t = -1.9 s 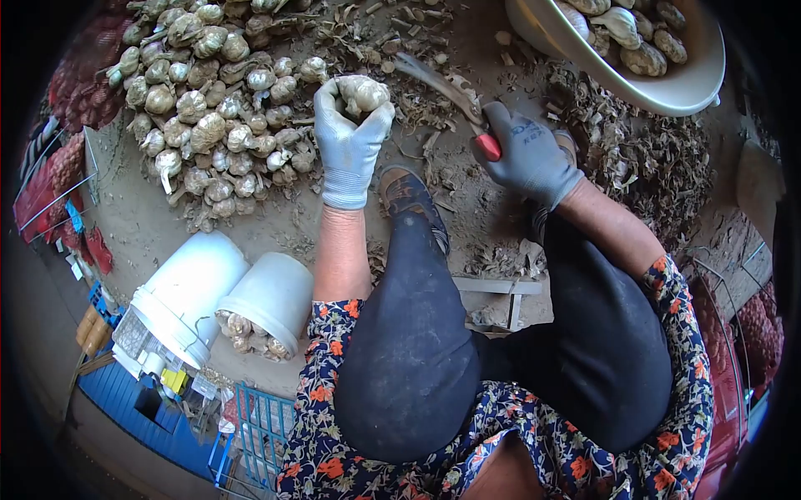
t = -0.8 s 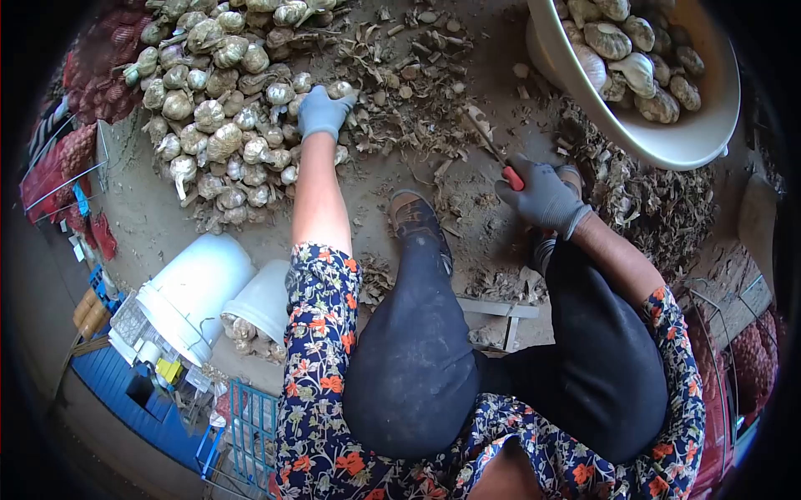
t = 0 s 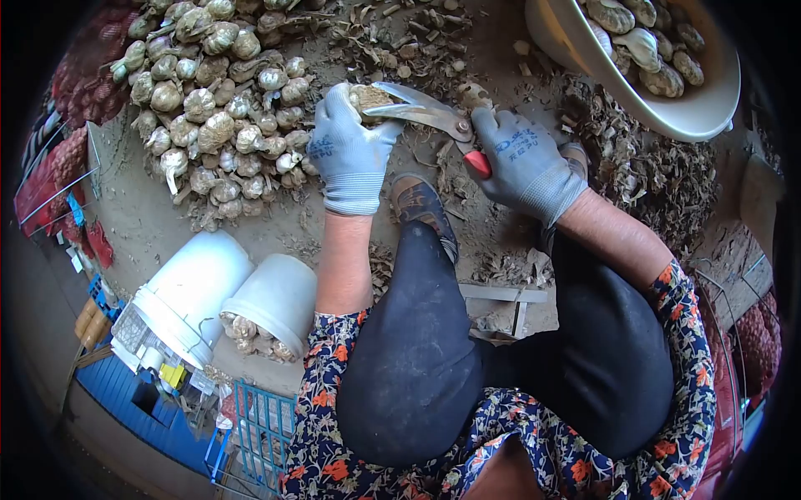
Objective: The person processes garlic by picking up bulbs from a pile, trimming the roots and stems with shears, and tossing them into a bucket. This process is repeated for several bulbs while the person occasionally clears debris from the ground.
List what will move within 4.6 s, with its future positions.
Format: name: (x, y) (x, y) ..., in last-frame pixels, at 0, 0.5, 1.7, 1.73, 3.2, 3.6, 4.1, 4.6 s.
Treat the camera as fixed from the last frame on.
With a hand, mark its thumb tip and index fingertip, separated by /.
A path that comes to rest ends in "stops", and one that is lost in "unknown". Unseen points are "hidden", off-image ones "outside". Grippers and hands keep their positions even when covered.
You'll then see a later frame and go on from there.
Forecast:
red-handled shears: (458, 126) (465, 135) (478, 123) (479, 122) (504, 126) (525, 144) (511, 119) (464, 108)
garlic bulb with stem: (367, 102) (376, 100) (436, 83) (441, 80) (451, 89) (552, 7) hidden hidden
white garlic bulb: (272, 79) (272, 79) (272, 79) (272, 79) (272, 79) (272, 79) (265, 68) (372, 97)
left hand: (395, 116)/(348, 86) (402, 105)/(354, 80) (418, 115)/(396, 91) (419, 116)/(397, 90) (462, 106)/(432, 77) (560, 56)/outside (296, 82)/(272, 71) (377, 121)/(366, 68)
right hand: (471, 155)/(489, 129) (481, 171)/(493, 139) (487, 155)/(500, 145) (486, 155)/(498, 143) (497, 159)/(504, 163) (504, 155)/(518, 165) (503, 150)/(512, 160) (481, 145)/(475, 116)

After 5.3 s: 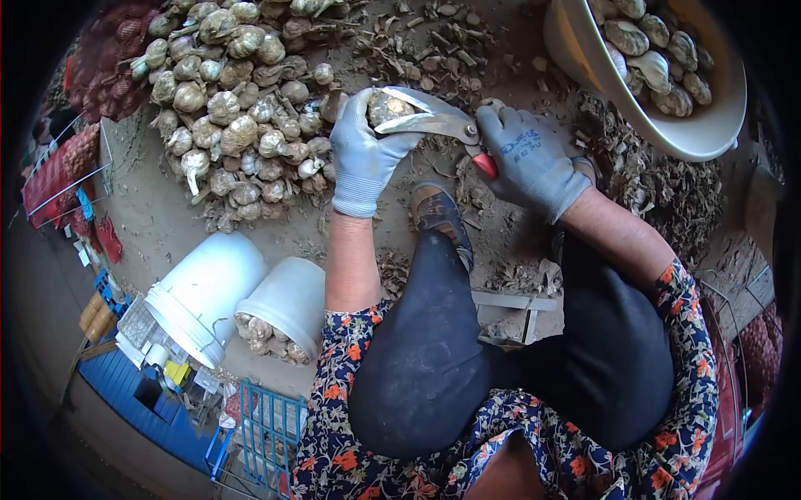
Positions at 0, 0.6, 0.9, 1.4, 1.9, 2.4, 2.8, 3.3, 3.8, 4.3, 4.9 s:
red-handled shears: (467, 130) (501, 162) (486, 150) (540, 134) (525, 135) (525, 145) (500, 152) (468, 143) (483, 160) (487, 139) (482, 135)
white garlic bulb: (389, 112) (383, 112) (423, 123) (510, 59) (432, 70) (657, 12) (650, 40) stops
brownish garlic bulb: (330, 107) (330, 107) (330, 107) (330, 107) (330, 107) (330, 107) (337, 99) (403, 127) (385, 122) (405, 121) (392, 102)
left hand: (428, 134)/(382, 93) (398, 133)/(374, 90) (437, 142)/(413, 96) (532, 91)/(496, 33) (430, 90)/(413, 50) (486, 32)/outside (361, 101)/(330, 83) (423, 139)/(408, 110) (389, 124)/(372, 99) (427, 135)/(413, 104) (418, 124)/(360, 77)
right hand: (477, 155)/(492, 124) (497, 193)/(510, 197) (478, 187)/(490, 196) (514, 154)/(522, 167) (513, 164)/(511, 188) (512, 162)/(512, 176) (511, 180)/(515, 175) (479, 167)/(481, 143) (491, 188)/(498, 160) (511, 167)/(507, 124) (497, 164)/(499, 120)

